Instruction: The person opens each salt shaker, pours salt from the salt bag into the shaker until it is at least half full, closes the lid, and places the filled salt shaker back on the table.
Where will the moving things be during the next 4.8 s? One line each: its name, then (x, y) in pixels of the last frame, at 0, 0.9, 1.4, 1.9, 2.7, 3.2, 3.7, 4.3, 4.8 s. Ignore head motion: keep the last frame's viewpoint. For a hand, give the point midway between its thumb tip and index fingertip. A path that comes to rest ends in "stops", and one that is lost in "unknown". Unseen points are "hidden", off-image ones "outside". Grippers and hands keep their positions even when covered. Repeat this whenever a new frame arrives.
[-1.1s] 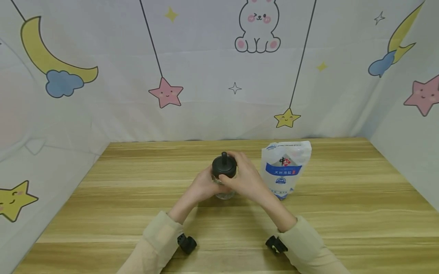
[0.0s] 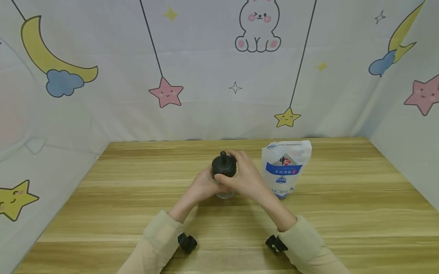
black round shaker lid: (224, 166) (224, 166) (225, 164) (226, 163) (232, 165) (235, 171) (238, 175) (243, 180) (247, 191)
right hand: (218, 163) (219, 163) (220, 161) (221, 161) (227, 163) (228, 169) (232, 173) (237, 177) (240, 189)

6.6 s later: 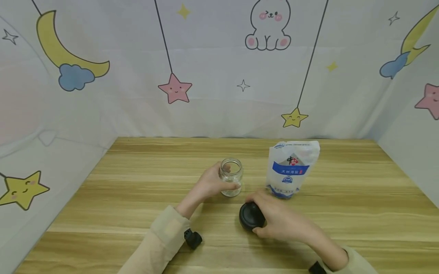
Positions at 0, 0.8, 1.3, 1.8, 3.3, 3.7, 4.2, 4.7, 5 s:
black round shaker lid: (252, 216) (253, 222) stops
left hand: (231, 176) (231, 176) (231, 176) (230, 176) (230, 167) (231, 164) (231, 161) (232, 157) (235, 155)
right hand: (245, 214) (246, 221) (247, 224) (247, 224) (254, 205) (257, 201) (265, 195) (270, 191) (276, 188)

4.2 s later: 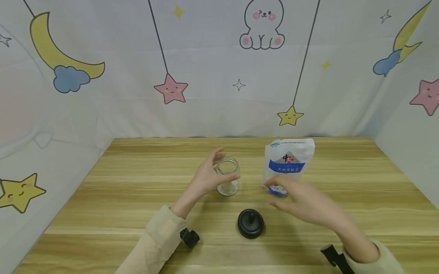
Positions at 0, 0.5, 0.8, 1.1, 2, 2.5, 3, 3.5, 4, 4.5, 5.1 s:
left hand: (228, 160) (228, 156) (231, 154) (236, 153) (255, 158) (261, 159) (263, 156) (265, 156) (269, 157) (271, 158) (273, 159)
right hand: (261, 193) (266, 189) (272, 186) (275, 182) (296, 174) (300, 173) (299, 174) (291, 172) (286, 174) (280, 177) (278, 179)

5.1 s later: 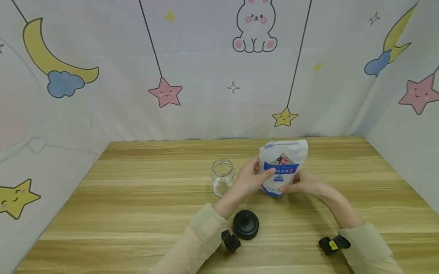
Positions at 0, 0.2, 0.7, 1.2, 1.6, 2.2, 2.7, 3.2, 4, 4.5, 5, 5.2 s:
white and blue salt bag: (281, 168) (282, 169) (281, 169) (279, 166) (276, 162) (273, 159) (270, 159) (268, 160) (265, 160) stops
left hand: (267, 161) (268, 161) (268, 161) (265, 161) (263, 159) (258, 157) (257, 157) (255, 158) (252, 159) stops
right hand: (273, 180) (274, 180) (275, 181) (276, 179) (275, 178) (276, 179) (276, 178) (277, 180) (276, 176) (279, 177) (280, 174) (281, 173)

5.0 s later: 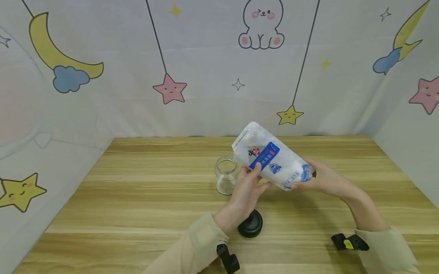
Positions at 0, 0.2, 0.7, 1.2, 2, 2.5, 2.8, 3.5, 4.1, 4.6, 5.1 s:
white and blue salt bag: (270, 158) (270, 158) (268, 158) (267, 156) (266, 154) (267, 154) (267, 152) (268, 152) (268, 151) (267, 151) (264, 149)
right hand: (285, 173) (286, 172) (286, 170) (285, 171) (287, 165) (287, 162) (288, 156) (289, 153) (288, 151) (287, 150) (284, 148)

